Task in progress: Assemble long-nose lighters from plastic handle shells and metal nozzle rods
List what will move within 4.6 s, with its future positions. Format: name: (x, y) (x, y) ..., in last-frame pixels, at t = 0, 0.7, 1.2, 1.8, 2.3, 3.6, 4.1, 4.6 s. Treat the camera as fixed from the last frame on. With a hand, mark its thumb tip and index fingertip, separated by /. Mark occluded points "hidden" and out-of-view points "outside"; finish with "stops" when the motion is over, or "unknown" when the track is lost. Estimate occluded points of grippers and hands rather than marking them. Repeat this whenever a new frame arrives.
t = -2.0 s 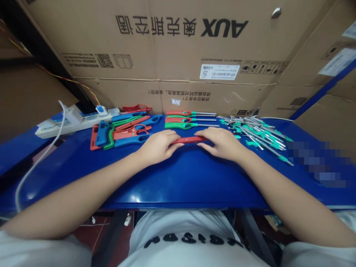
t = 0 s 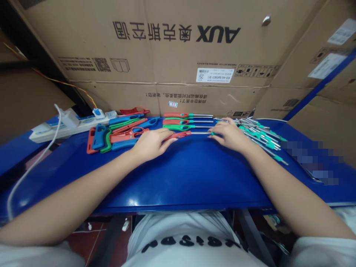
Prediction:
red plastic lighter handle: (176, 136) (183, 146) (183, 148) (183, 150) (188, 151) (193, 162) (199, 157) (200, 157)
metal nozzle rod with green connector: (202, 133) (200, 145) (200, 147) (199, 150) (214, 148) (227, 150) (236, 148) (239, 146)
small red-handled screwdriver: (230, 137) (230, 137) (230, 137) (230, 137) hidden (161, 147) (192, 127) (199, 126)
left hand: (176, 140)/(175, 138) (185, 150)/(185, 148) (183, 152)/(183, 148) (183, 155)/(182, 151) (180, 156)/(182, 147) (188, 169)/(196, 159) (193, 162)/(195, 150) (187, 145)/(187, 144)
right hand: (210, 136)/(209, 136) (196, 147)/(193, 147) (198, 149)/(200, 150) (196, 152)/(199, 154) (212, 143)/(216, 141) (164, 142)/(165, 144) (205, 107)/(201, 120) (210, 105)/(205, 119)

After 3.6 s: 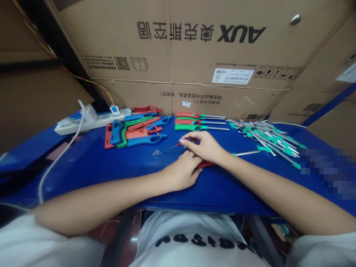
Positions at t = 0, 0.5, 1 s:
red plastic lighter handle: (206, 163) (213, 158) (215, 158)
metal nozzle rod with green connector: (245, 154) (255, 152) (260, 150)
small red-handled screwdriver: (178, 145) (214, 127) (218, 127)
left hand: (201, 169)/(209, 160) (206, 163)/(209, 151) (203, 145)/(202, 144)
right hand: (180, 141)/(179, 143) (225, 108)/(218, 121) (230, 107)/(223, 120)

